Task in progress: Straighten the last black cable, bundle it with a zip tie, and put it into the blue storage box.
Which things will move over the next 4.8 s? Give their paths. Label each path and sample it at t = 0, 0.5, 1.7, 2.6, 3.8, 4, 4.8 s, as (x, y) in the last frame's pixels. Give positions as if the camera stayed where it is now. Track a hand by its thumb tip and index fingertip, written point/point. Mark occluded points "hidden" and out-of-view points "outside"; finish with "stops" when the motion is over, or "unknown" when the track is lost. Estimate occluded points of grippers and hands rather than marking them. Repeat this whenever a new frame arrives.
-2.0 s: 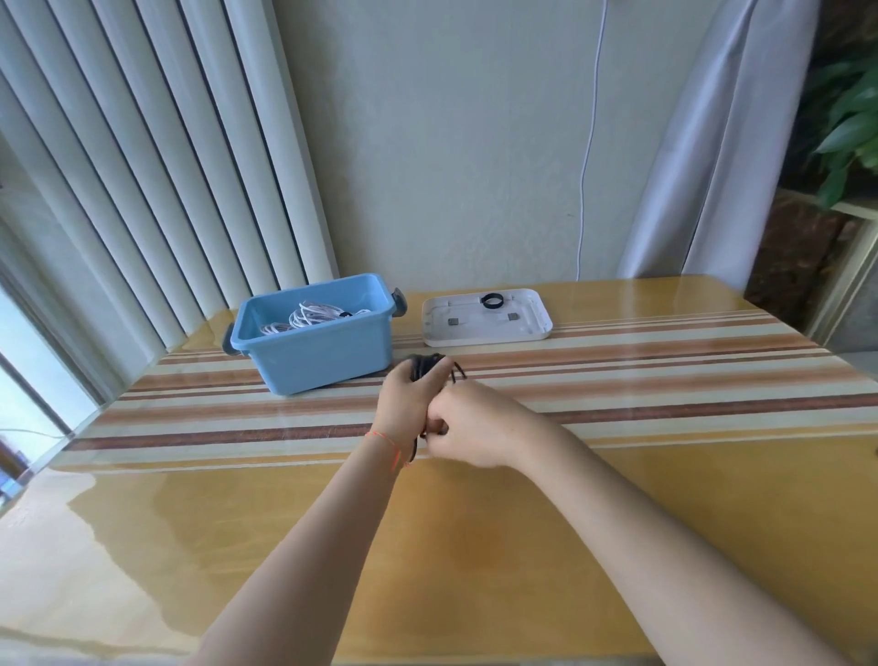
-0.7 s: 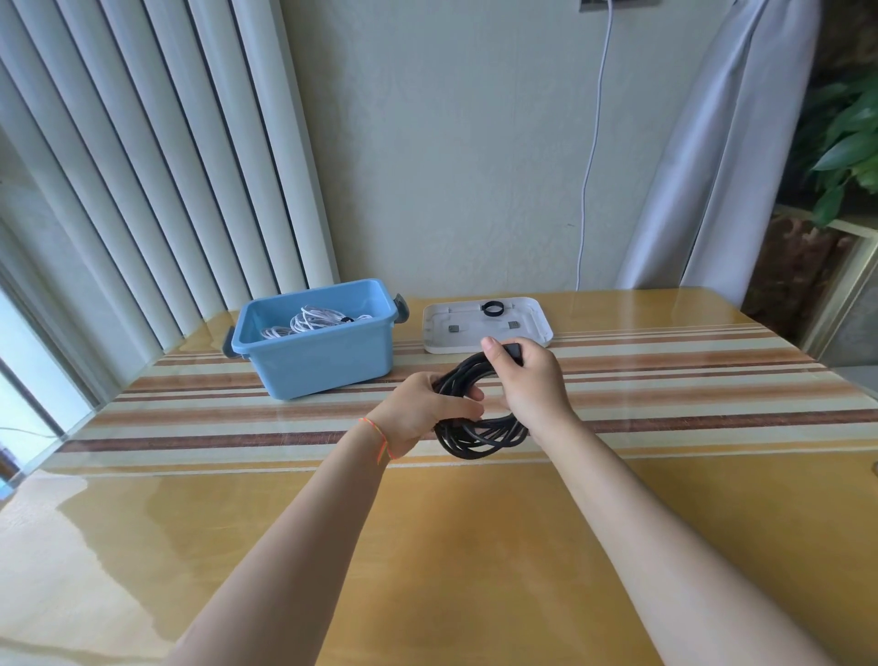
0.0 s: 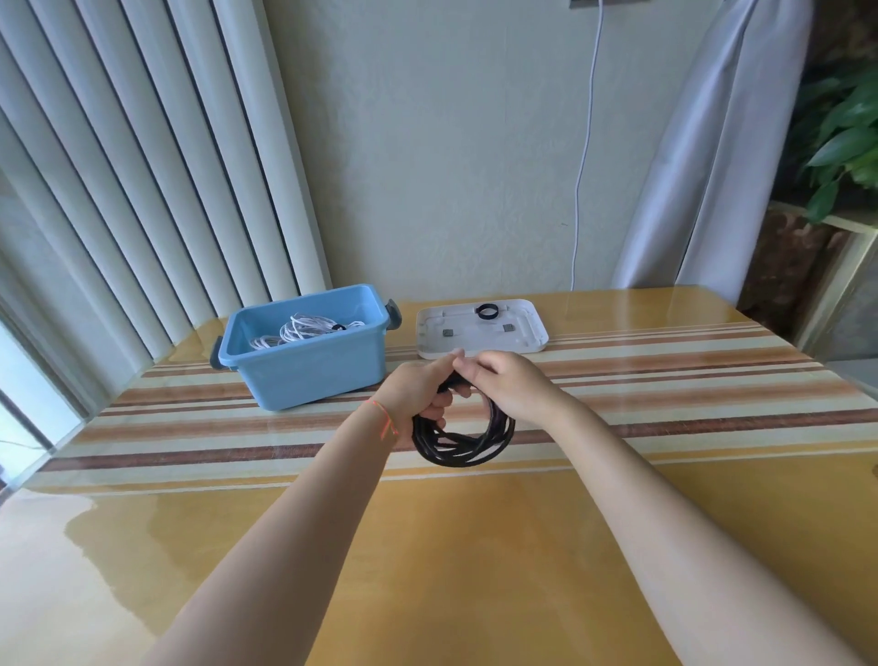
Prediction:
black coiled cable: (464, 419) (464, 372) (453, 447) (445, 456) (455, 448) stops
black cable tie strap: (487, 310) (487, 310) (471, 381) (441, 410) (467, 398) (473, 379) (462, 382)
left hand: (460, 348)/(466, 387) (460, 335)/(464, 340) (446, 405)/(453, 414) (439, 395)/(451, 416) (445, 408)/(455, 404) (458, 407)/(458, 405) (441, 403)/(456, 401)
right hand: (457, 355)/(474, 387) (496, 317)/(498, 336) (479, 384)/(474, 384) (464, 430)/(461, 424) (473, 400)/(473, 395) (473, 391)/(471, 388) (455, 397)/(461, 399)

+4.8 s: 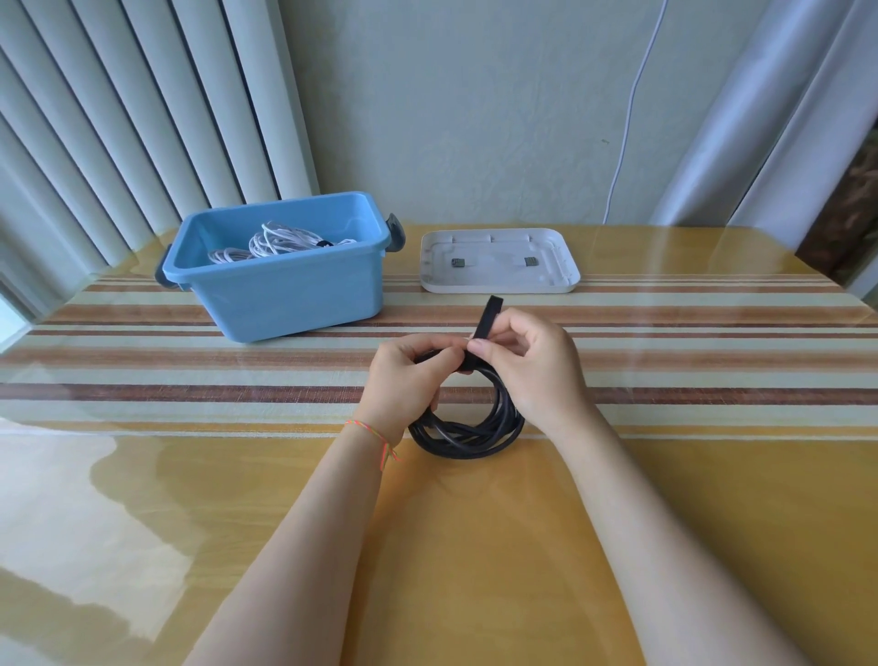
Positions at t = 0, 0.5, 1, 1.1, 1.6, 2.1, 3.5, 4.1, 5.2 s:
black coiled cable: (466, 406) (467, 408) (467, 409) (469, 408) (466, 410) (468, 411) (489, 409) (466, 399) (478, 411)
black cable tie strap: (484, 325) (475, 328) (483, 327) (478, 320) (476, 320) (470, 321) hidden (460, 348) (480, 366)
left hand: (453, 349)/(472, 348) (461, 354)/(465, 327) (455, 351)/(455, 357) (455, 343)/(452, 360) (459, 361)/(459, 360) (458, 349)/(469, 357) (488, 367)/(485, 346) (459, 347)/(459, 347) (471, 363)/(463, 341)
right hand: (472, 344)/(480, 346) (480, 340)/(475, 337) (476, 342)/(475, 342) (475, 339)/(473, 337) (473, 339)/(473, 338) (468, 339)/(468, 339) (488, 339)/(492, 367) (492, 355)/(465, 354) (474, 341)/(474, 342)

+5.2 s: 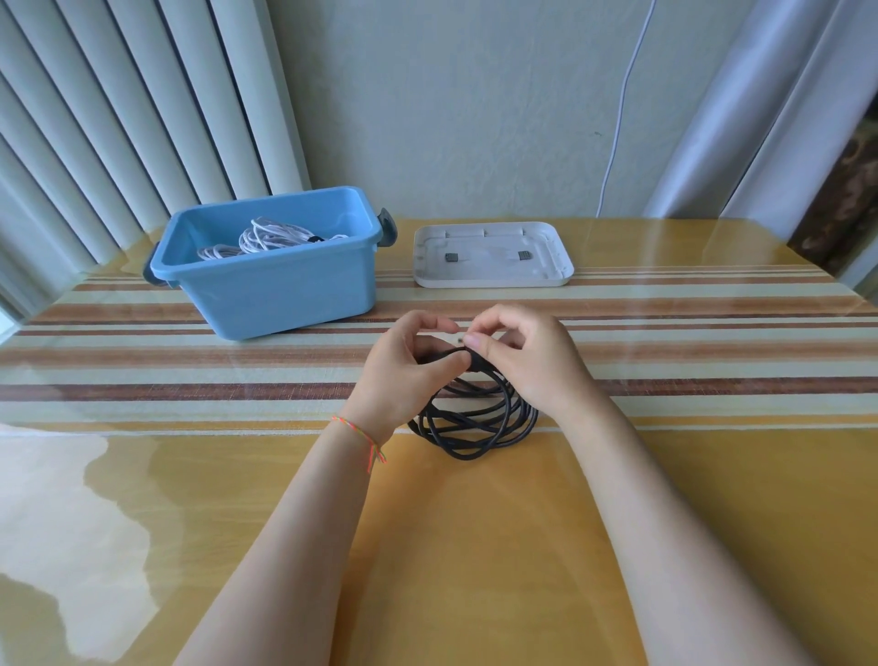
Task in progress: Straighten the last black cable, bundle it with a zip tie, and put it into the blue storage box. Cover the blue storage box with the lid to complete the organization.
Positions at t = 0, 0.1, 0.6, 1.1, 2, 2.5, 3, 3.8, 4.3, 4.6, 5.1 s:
black coiled cable: (473, 405) (475, 405) (468, 355) (415, 236) (378, 245) (398, 263) (339, 256) (339, 256) (339, 256) hidden hidden
black cable tie strap: (473, 360) (475, 362) (481, 302) (396, 183) hidden hidden (333, 245) hidden hidden hidden hidden
white box lid: (491, 255) (491, 255) (491, 255) (491, 255) (491, 255) (491, 255) (499, 248) outside (305, 214) (299, 228) (312, 236)
left hand: (465, 357)/(456, 335) (466, 358)/(454, 336) (459, 304)/(459, 286) (320, 250)/(310, 233) (337, 233)/(345, 245) (360, 212)/(375, 200) (485, 268)/(499, 245) (396, 177)/(408, 116) (240, 276)/(277, 236) (242, 244)/(248, 257) (238, 246)/(235, 244)
right hand: (468, 334)/(467, 336) (469, 334)/(466, 351) (471, 310)/(473, 330) (397, 182)/(406, 217) (346, 247)/(378, 255) (443, 216)/(429, 209) (522, 280)/(507, 283) (450, 125)/(462, 117) (343, 245)/(331, 259) (382, 223)/(383, 219) (402, 231)/(393, 237)

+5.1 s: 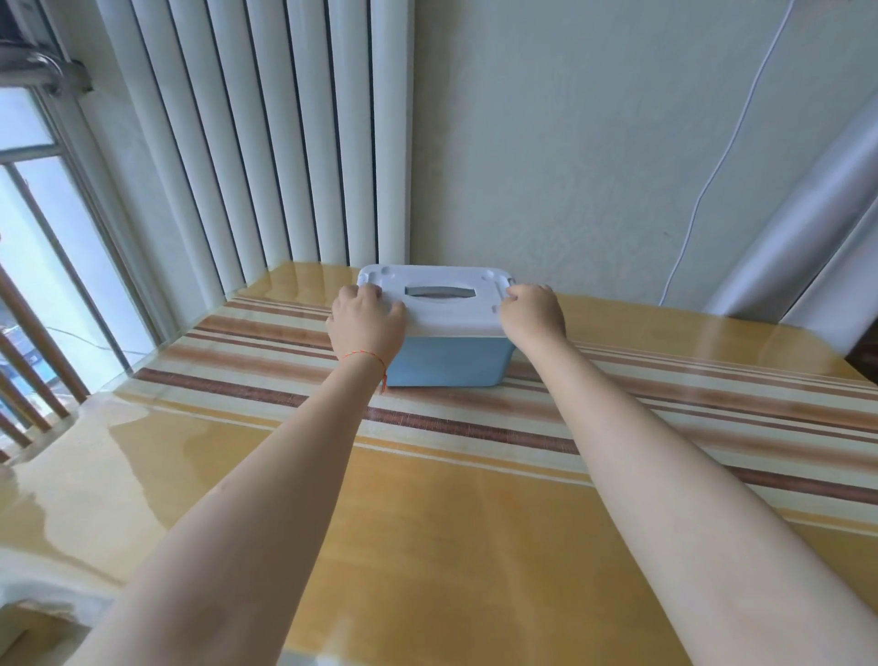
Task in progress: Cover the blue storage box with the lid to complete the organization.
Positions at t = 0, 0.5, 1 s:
left hand: (387, 300)/(379, 296) (377, 302)/(356, 297) (372, 305)/(362, 296)
right hand: (510, 305)/(502, 308) (512, 309)/(527, 305) (518, 309)/(504, 303)

